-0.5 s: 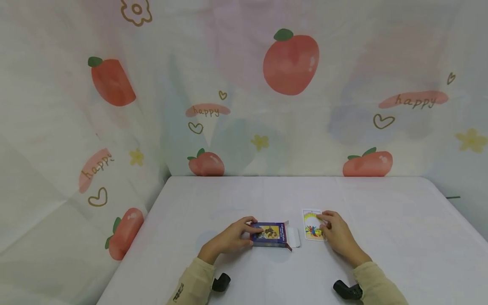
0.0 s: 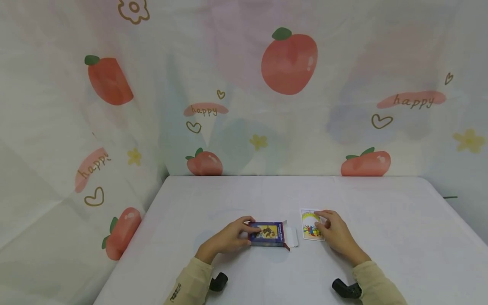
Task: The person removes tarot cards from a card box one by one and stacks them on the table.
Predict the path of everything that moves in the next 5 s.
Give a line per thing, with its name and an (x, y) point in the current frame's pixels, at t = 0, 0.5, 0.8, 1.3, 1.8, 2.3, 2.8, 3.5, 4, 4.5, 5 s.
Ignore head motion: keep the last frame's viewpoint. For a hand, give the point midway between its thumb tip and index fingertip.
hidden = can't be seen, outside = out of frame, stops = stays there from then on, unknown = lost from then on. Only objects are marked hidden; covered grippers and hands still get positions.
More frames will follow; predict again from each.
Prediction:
right hand: (324, 218) (323, 217) (323, 216) (321, 213) (310, 215) (299, 226) (295, 231) (292, 234) (291, 236) stops

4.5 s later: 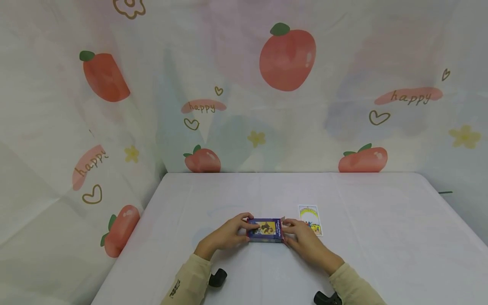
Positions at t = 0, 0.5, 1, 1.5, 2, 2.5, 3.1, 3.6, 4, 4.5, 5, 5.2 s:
white tarot card with blue-clad figure and yellow coins: hidden hidden hidden (286, 231) (286, 232) (288, 232) (290, 230) (292, 229) (294, 226) (299, 223) (305, 216) (309, 213)
right hand: (289, 233) (289, 235) (291, 236) (291, 236) (291, 233) (296, 232) (299, 231) (304, 229) (306, 224) (313, 213) (321, 203) (324, 201)

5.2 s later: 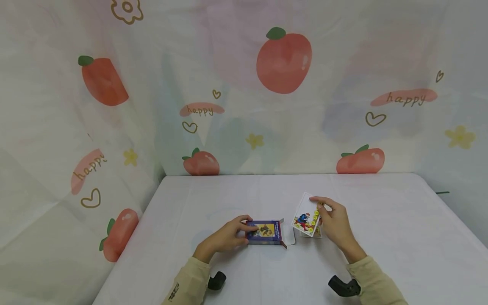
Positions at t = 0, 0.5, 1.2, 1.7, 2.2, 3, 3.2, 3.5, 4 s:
right hand: (322, 202) (321, 200) (326, 200) (324, 208) (321, 210) (322, 214) stops

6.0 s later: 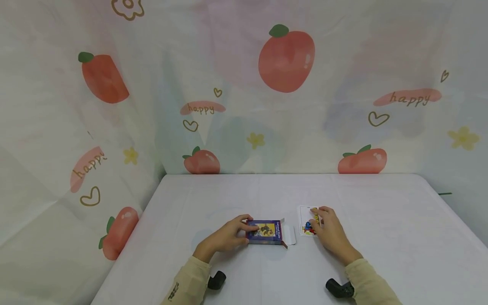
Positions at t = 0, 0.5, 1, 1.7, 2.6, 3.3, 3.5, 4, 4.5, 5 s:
right hand: (319, 215) (314, 214) (302, 219) (294, 228) (289, 233) (289, 235) (289, 236) (291, 236) (294, 234) (297, 234)

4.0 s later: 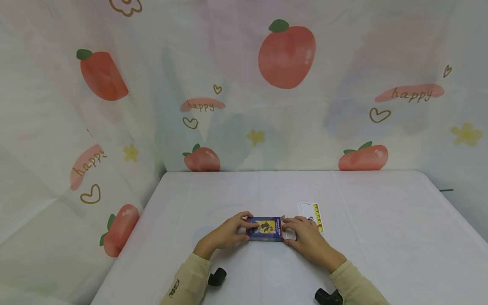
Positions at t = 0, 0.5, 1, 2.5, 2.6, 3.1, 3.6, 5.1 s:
tarot card with red-robed figure and yellow coins: hidden (287, 230) (288, 230) (297, 223) (299, 220) (302, 217) (305, 213) (313, 205)
right hand: (291, 233) (294, 231) (297, 231) (308, 217) (310, 215) (315, 210) (321, 204) (326, 194)

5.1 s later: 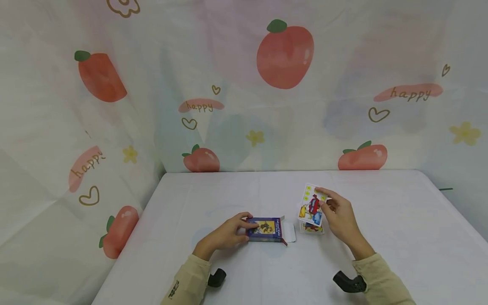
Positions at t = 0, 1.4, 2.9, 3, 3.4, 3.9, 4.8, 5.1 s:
tarot card with red-robed figure and yellow coins: (313, 205) (318, 206) (312, 212) (312, 212) (310, 214) stops
right hand: (326, 194) (331, 202) (326, 207) (326, 207) (323, 210) (323, 212) stops

